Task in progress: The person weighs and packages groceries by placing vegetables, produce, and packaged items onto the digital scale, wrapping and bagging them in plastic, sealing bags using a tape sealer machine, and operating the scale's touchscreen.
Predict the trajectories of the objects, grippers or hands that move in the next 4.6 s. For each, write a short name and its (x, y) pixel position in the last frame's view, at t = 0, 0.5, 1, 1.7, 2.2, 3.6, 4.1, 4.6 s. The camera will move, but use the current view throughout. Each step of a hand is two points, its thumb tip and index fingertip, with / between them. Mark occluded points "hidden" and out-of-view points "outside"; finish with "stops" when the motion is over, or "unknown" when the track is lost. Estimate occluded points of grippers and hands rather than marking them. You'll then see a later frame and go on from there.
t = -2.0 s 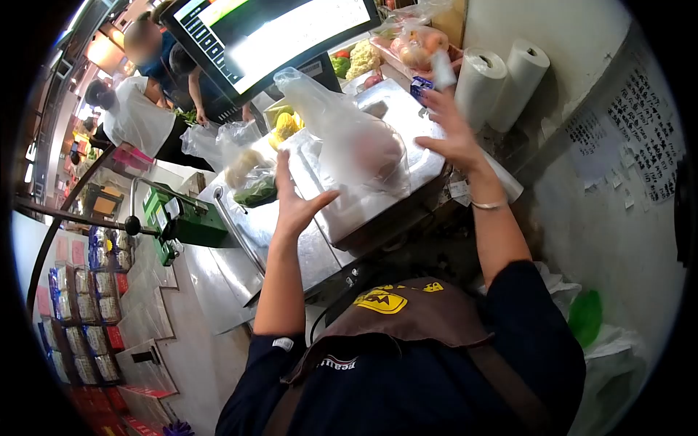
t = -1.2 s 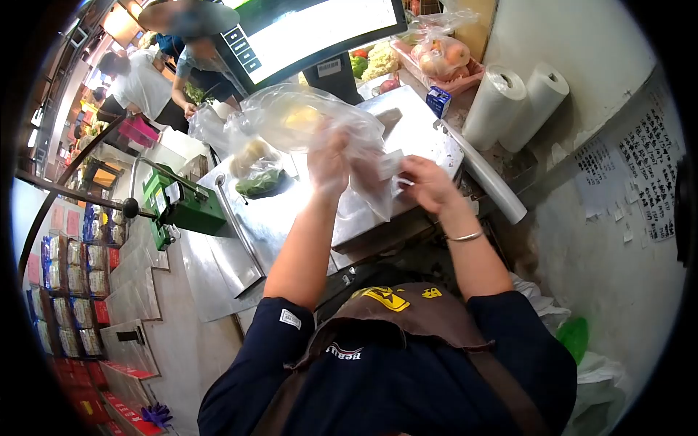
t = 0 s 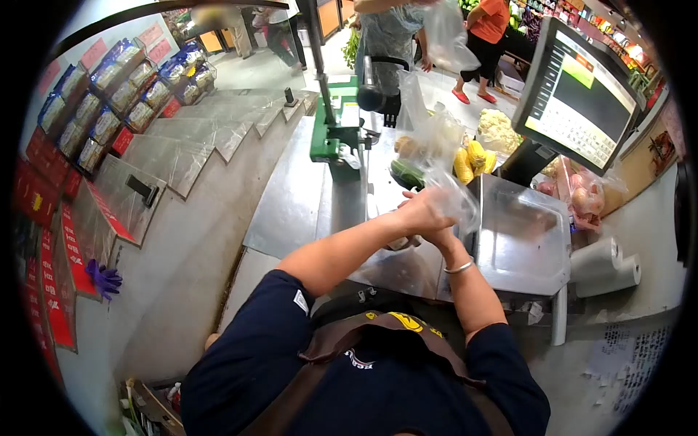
clear bag with red onion: (404, 237) (339, 181) (346, 174) (335, 174) (398, 191) (394, 222) stops
clear bag with garlic: hidden hidden hidden (449, 195) (447, 192) (536, 252) stops
bag sealer lever with black knob: (370, 98) (370, 98) (372, 119) (372, 97) stops
left hand: (451, 220)/(452, 210) (314, 111)/(315, 121) (311, 130)/(313, 133) (331, 125)/(333, 127) (390, 160)/(398, 152) (447, 216)/(445, 214) (574, 105)/(578, 82) (517, 195)/(512, 177)
right hand: (395, 223)/(406, 183) (336, 156)/(342, 151) (360, 96)/(362, 110) (377, 204)/(373, 190) (451, 167)/(474, 166) (590, 267)/(599, 243) (579, 307)/(582, 305) (562, 307)/(561, 305)

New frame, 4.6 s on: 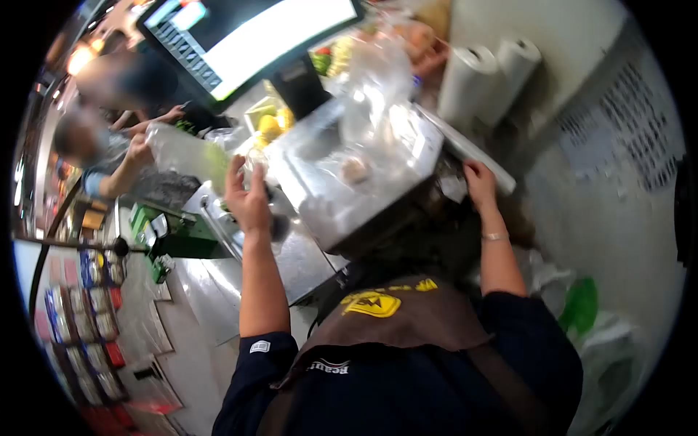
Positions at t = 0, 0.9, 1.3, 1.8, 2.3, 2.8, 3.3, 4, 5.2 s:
clear bag with garlic: (354, 168) (354, 168) (361, 161) (362, 148) (320, 129) (222, 230) (183, 265) (195, 262) (237, 237)
clear bag with pale green bitter melon: (207, 163) (207, 163) (207, 163) (207, 163) (207, 163) (207, 163) (207, 163) (207, 163) (330, 179)
bag sealer lever with black knob: (120, 247) (120, 247) (120, 247) (120, 247) (120, 247) (120, 247) (120, 247) (223, 312) (121, 244)
white price label: hidden hidden (449, 189) (392, 153) hidden hidden hidden hidden hidden
left hand: (255, 166)/(243, 157) (338, 186)/(303, 143) (363, 79)/(370, 81) (339, 100)/(355, 94) (295, 148)/(282, 126) (191, 247)/(177, 235) (149, 264)/(149, 259) (153, 267)/(151, 264) (210, 231)/(209, 228)
right hand: (466, 166)/(465, 163) (447, 174)/(448, 169) (463, 188)/(458, 188) (384, 164)/(404, 139) (313, 184)/(293, 156) (201, 243)/(194, 229) (178, 237)/(186, 234) (232, 309)/(238, 307) (277, 135)/(295, 140)

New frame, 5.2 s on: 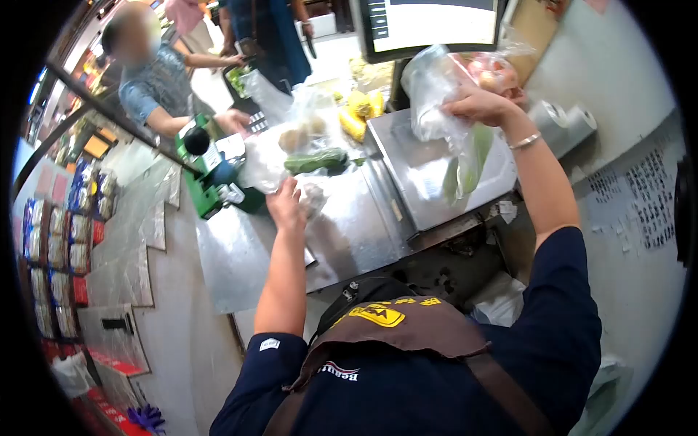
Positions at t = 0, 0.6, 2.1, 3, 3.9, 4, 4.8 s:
clear bag with pale green bitter melon: (467, 163) (469, 149) (455, 164) (455, 164) (463, 153) (457, 153) (255, 211)
left hand: (289, 178)/(284, 176) (316, 198)/(315, 197) (353, 169)/(347, 156) (384, 182)/(368, 159) (414, 181)/(415, 175) (418, 179)/(417, 171) (247, 175)/(249, 163)
right hand: (442, 108)/(453, 119) (434, 114)/(435, 102) (520, 185)/(515, 175) (515, 193)/(514, 189) (465, 146)/(464, 147) (453, 145)/(458, 141) (261, 184)/(266, 181)

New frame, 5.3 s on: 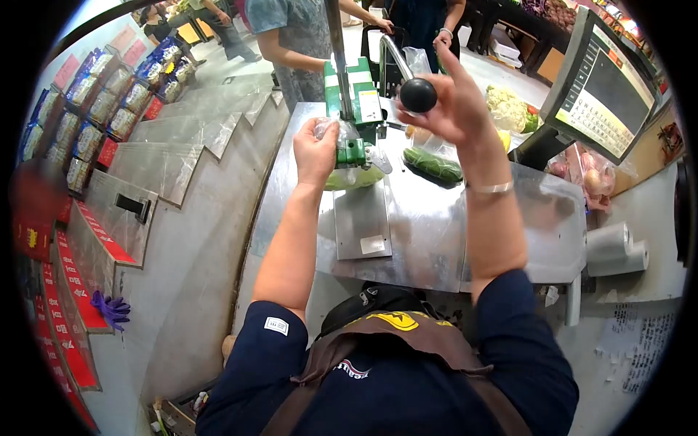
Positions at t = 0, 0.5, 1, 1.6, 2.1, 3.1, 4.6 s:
clear bag with pale green bitter melon: (351, 177) (356, 189) (382, 173) (446, 209) (443, 191) hidden hidden
clear bag with dark green cucumbers: (433, 166) (433, 166) (429, 166) (539, 179) (589, 228) (583, 222) (606, 247)
bag sealer lever with black knob: (418, 95) (409, 264) (422, 95) stops
left hand: (335, 124)/(334, 126) (342, 129)/(337, 127) (370, 128)/(373, 120) (433, 154)/(431, 147) (427, 123)/(423, 117) (472, 198)/(471, 196) (612, 197)/(610, 194)
right hand: (423, 60)/(414, 80) (392, 260)/(394, 263) (444, 121)/(462, 128) (597, 142)/(590, 134) (609, 209)/(604, 207) (595, 98)/(603, 71) (581, 269)/(581, 265)

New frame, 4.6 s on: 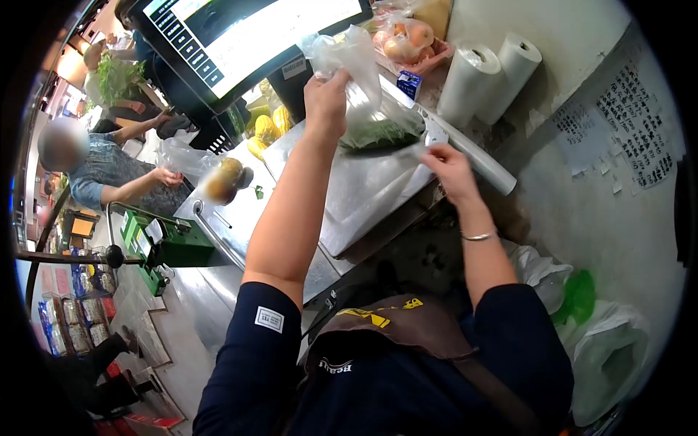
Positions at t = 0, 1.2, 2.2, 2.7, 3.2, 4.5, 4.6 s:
clear bag with dark green cucumbers: (378, 133) (182, 276) (174, 288) (172, 269) (208, 244) hidden hidden
clear bag with round brown pears: (224, 180) (224, 180) (224, 180) (273, 183) (249, 186) (345, 169) (345, 169)
bag sealer lever with black knob: (113, 256) (113, 256) (217, 329) (114, 253) stops
left hand: (348, 69)/(351, 67) (147, 251)/(151, 249) (139, 282)/(145, 283) (144, 258)/(143, 251) (183, 228)/(182, 221) (233, 251)/(228, 249) (233, 255)/(229, 252)
right hand: (424, 158)/(424, 152) (184, 257)/(178, 252) (239, 320)/(242, 313) (237, 139)/(270, 115) (207, 150)/(209, 153) (340, 117)/(306, 82) (330, 48)/(308, 44)

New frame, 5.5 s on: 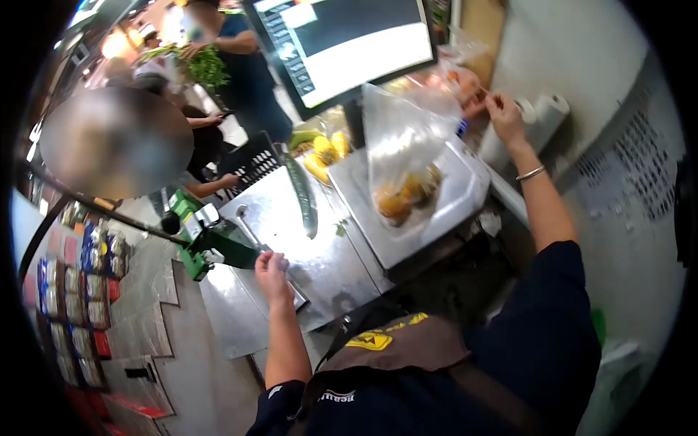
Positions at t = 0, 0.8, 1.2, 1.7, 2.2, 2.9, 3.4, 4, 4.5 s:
clear bag with round brown pears: (405, 194) (405, 194) (406, 190) (395, 192) (382, 206) (229, 270) (226, 267) (215, 275) (254, 241)
bag sealer lever with black knob: (170, 223) (170, 223) (170, 223) (170, 223) (170, 223) (170, 223) (202, 238) (192, 223) (185, 212)
white price label: hidden hidden (496, 197) (430, 169) (337, 219) (229, 276) (226, 278) (221, 281) hidden
left hand: (276, 254)/(271, 252) (345, 214)/(325, 195) (402, 168)/(348, 136) (382, 139)/(378, 130) (376, 149)/(367, 129) (178, 255)/(178, 251) (183, 255)/(182, 250) (178, 255)/(183, 253) (227, 255)/(223, 245)
right hand: (488, 98)/(491, 100) (494, 199)/(490, 185) (500, 199)/(503, 188) (424, 167)/(454, 142) (365, 181)/(354, 163) (214, 268)/(210, 260) (180, 237)/(188, 244) (223, 260)/(217, 270) (270, 200)/(286, 176)

